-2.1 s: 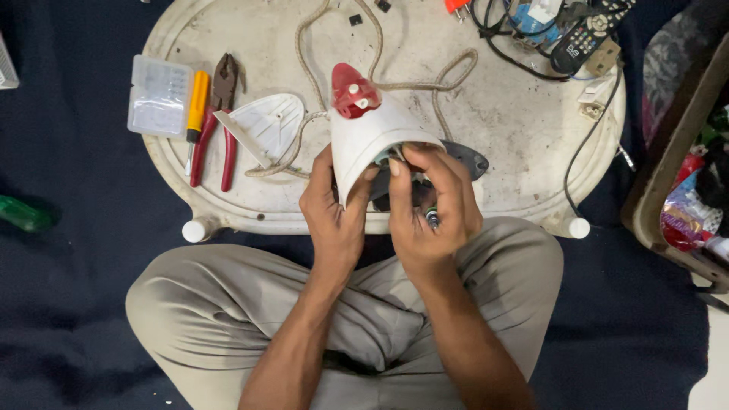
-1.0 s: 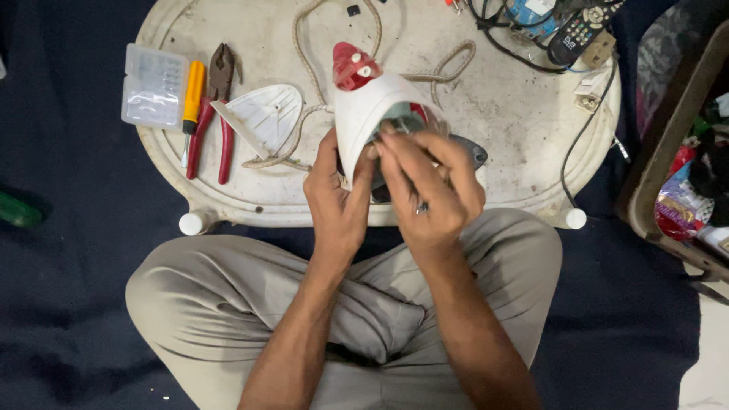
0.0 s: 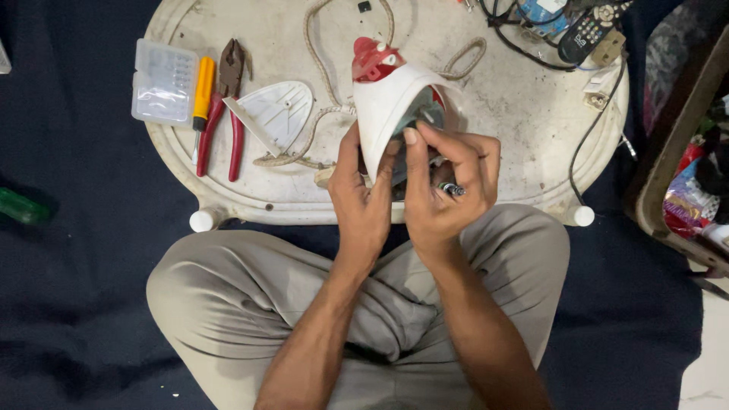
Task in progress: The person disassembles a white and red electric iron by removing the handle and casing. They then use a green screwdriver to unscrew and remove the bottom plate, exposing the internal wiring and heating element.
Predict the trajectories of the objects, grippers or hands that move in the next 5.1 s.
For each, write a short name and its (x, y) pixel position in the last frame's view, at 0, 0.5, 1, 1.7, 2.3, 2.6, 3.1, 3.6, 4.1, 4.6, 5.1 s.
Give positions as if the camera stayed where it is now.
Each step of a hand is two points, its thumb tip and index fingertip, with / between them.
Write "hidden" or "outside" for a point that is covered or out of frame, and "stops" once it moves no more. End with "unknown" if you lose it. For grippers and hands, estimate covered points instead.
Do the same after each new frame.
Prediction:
white and red iron casing with handle: (393, 102) (354, 117) (353, 108) (357, 92) (325, 85) (326, 82) (320, 121) (314, 106) (344, 131) stops
black iron cover plate: (401, 178) (401, 178) (401, 178) (401, 178) (477, 133) (444, 134) (439, 148) (434, 145) (458, 153) (458, 153) (470, 155)
green screwdriver: (451, 189) (462, 157) (454, 139) (477, 185) (430, 139) (436, 126) (449, 117) (472, 117) (437, 161) (422, 143) (414, 133)
left hand: (391, 145)/(368, 117) (321, 120)/(340, 100) (326, 112)/(291, 81) (412, 157)/(425, 119) (348, 118)/(351, 100) (352, 113)/(358, 97) (382, 159)/(387, 130) (370, 138)/(373, 105) (414, 176)/(401, 132) (420, 151)/(415, 126) (412, 136)/(405, 104)
right hand: (412, 132)/(428, 126) (413, 130)/(424, 112) (414, 124)/(418, 100) (456, 126)/(451, 127) (395, 153)/(422, 107) (393, 146)/(427, 104) (411, 146)/(432, 122) (447, 102)/(439, 97) (474, 112)/(456, 115) (450, 160)/(437, 167) (466, 163)/(453, 163)

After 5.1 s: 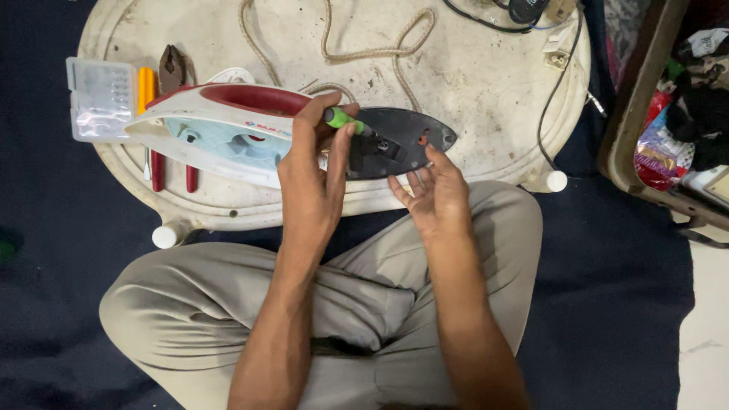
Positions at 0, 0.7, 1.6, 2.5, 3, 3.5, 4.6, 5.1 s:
black iron cover plate: (390, 141) (403, 126) (374, 100) (400, 79) (401, 73) (375, 83) (295, 172) (296, 169)
green screwdriver: (351, 124) (347, 121) (359, 136) (368, 154) (370, 158) (367, 161) (336, 146) (344, 133)
left hand: (350, 128)/(336, 96) (352, 131)/(339, 99) (355, 160)/(331, 150) (367, 181)/(339, 179) (369, 184)/(342, 180) (370, 183)/(343, 181) (347, 154)/(330, 175) (319, 183)/(310, 143)
right hand: (429, 149)/(420, 150) (420, 142)/(435, 145) (411, 103)/(439, 62) (376, 90)/(384, 50) (376, 89)/(387, 45) (377, 91)/(387, 47) (358, 94)/(376, 48) (356, 92)/(376, 47)

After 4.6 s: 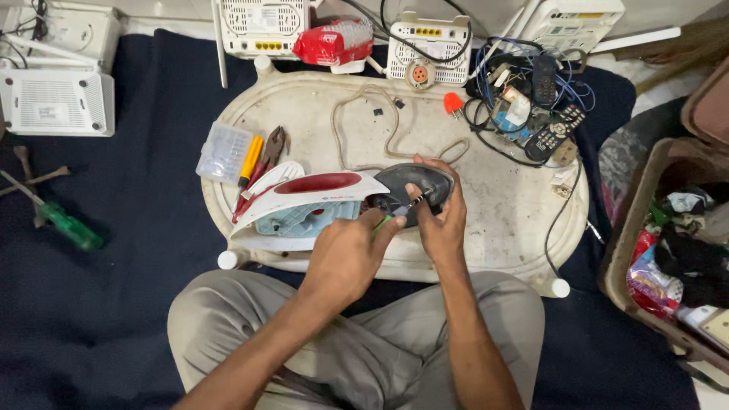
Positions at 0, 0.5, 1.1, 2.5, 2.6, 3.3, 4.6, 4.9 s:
green screwdriver: (390, 216) (399, 207) (406, 205) (400, 201) (400, 196) (417, 206) (432, 224) (435, 236)
left hand: (398, 222)/(379, 238) (374, 238)/(375, 209) (390, 231)/(380, 221) (401, 209)/(394, 189) (405, 203)/(394, 187) (418, 230)/(408, 209) (423, 262)/(438, 238) (429, 269)/(430, 262)
right hand: (410, 187)/(427, 161) (408, 186)/(426, 161) (415, 182)/(434, 158) (417, 181)/(438, 158) (416, 180)/(436, 158) (416, 177)/(432, 156) (419, 188)/(431, 166) (420, 194)/(435, 173)

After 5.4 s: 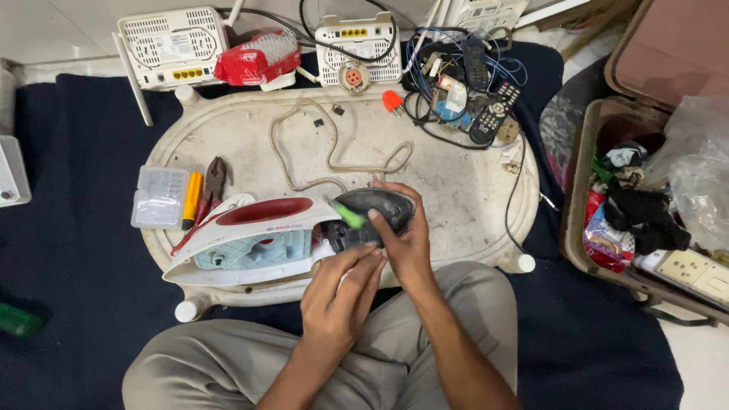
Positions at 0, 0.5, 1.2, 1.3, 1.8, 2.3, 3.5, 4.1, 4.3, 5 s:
black iron cover plate: (367, 219) (371, 213) (375, 219) (375, 219) (377, 215) (370, 212) (367, 212) (369, 216) (370, 219) (362, 203)
green screwdriver: (346, 214) (301, 179) (292, 175) (289, 172) (337, 190) (363, 248) (371, 237) (360, 246) (353, 236) (372, 216)
left hand: (379, 265)/(372, 255) (357, 235)/(355, 221) (326, 193)/(325, 196) (324, 191)/(323, 195) (340, 201)/(333, 188) (367, 261)/(352, 247) (378, 250)/(359, 239) (366, 246)/(348, 256) (354, 244)/(350, 251) (394, 219)/(379, 202)
right hand: (373, 213)/(388, 186) (380, 207)/(395, 180) (380, 210)/(399, 185) (380, 208)/(399, 185) (381, 205)/(399, 181) (383, 201)/(403, 182) (388, 202)/(393, 190) (388, 202)/(395, 190) (388, 203)/(395, 185) (376, 218)/(402, 176)

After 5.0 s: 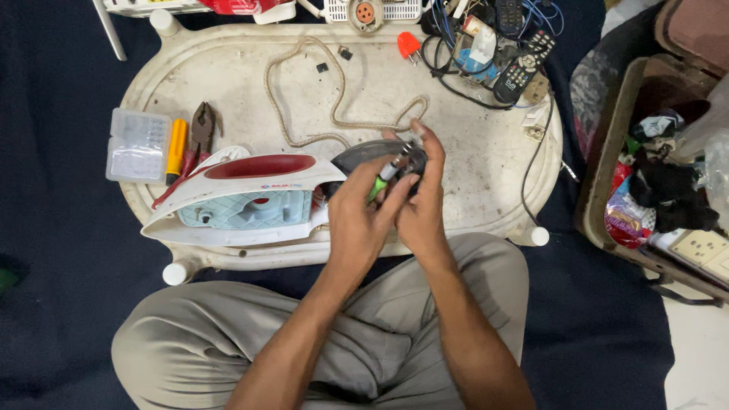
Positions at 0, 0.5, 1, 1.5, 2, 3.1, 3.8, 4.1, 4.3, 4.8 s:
black iron cover plate: (370, 159) (386, 162) (388, 169) (402, 166) (406, 166) (388, 166) (364, 160) (348, 148) (327, 147) (273, 160)
green screwdriver: (385, 177) (383, 184) (367, 178) (363, 208) (308, 213) (380, 189) (345, 165) (345, 172) (326, 184) (217, 197)
left hand: (409, 181)/(392, 160) (399, 185)/(382, 164) (383, 181)/(380, 174) (372, 219)/(361, 208) (298, 224)/(297, 215) (394, 201)/(385, 172) (374, 178)/(352, 141) (356, 175)/(336, 165) (338, 182)/(312, 173) (235, 170)/(235, 185)
right hand: (386, 178)/(418, 129) (382, 182)/(417, 129) (399, 161)/(427, 125) (441, 155)/(467, 150) (454, 172)/(479, 171) (439, 169)/(451, 139) (448, 162)/(432, 138) (453, 161)/(438, 135) (479, 166)/(466, 138) (486, 169)/(474, 144)

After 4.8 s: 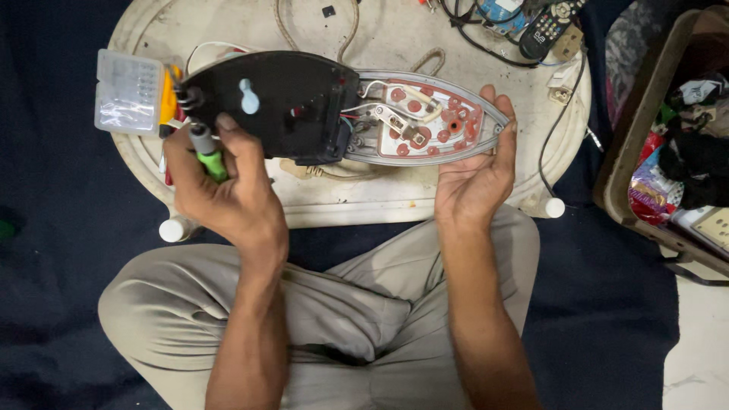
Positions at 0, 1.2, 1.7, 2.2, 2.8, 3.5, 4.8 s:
black iron cover plate: (271, 107) (241, 93) (297, 73) stops
metal soleplate with heating element: (424, 120) (361, 178) (360, 189) (364, 187) (365, 154) (369, 173) (363, 190)
green screwdriver: (207, 150) (145, 101) (200, 97) (316, 145) (311, 127) (312, 137) (331, 160)
left hand: (226, 118)/(228, 136) (171, 81)/(190, 91) (219, 82)/(201, 52) (319, 151)/(304, 130) (315, 131)/(305, 113) (314, 146)/(307, 124) (342, 164)/(330, 138)
right hand: (513, 126)/(502, 95) (364, 142)/(374, 144) (374, 145)/(379, 153) (374, 144)/(380, 141) (376, 141)/(380, 130) (382, 133)/(377, 139) (353, 159)/(345, 140)

